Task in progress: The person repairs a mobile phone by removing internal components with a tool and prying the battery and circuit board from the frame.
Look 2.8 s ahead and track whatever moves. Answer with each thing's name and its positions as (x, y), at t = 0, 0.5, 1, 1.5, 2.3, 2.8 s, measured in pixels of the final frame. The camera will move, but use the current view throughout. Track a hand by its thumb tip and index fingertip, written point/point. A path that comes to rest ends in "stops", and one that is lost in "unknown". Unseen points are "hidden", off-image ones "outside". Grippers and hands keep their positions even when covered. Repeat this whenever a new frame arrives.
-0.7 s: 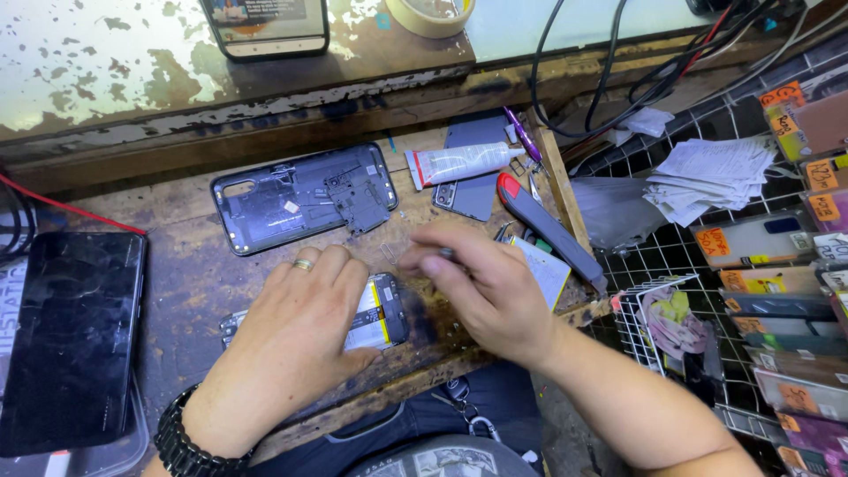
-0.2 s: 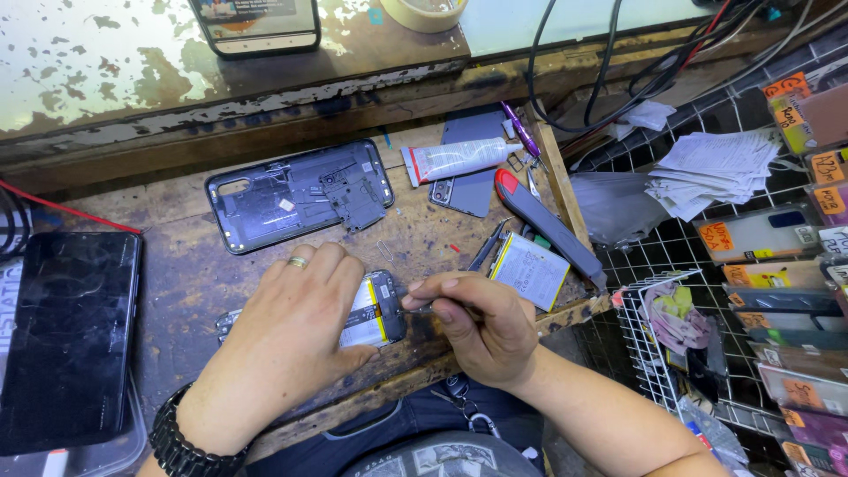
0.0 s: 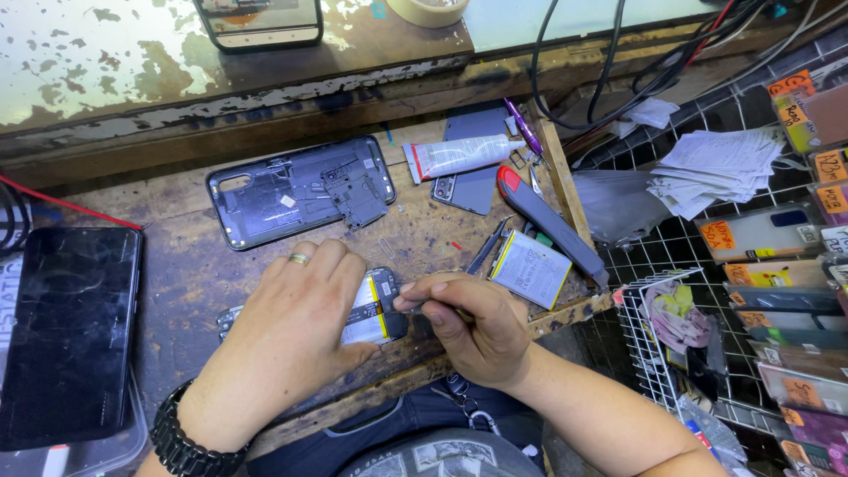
small precision screwdriver: (432, 307) (416, 314) (398, 300) (450, 328) (444, 339) (465, 280)
right hand: (431, 310)/(438, 289) (399, 339)/(392, 321) (403, 324)/(395, 291) (445, 335)/(480, 302) (440, 344)/(462, 323) (461, 295)/(453, 246)

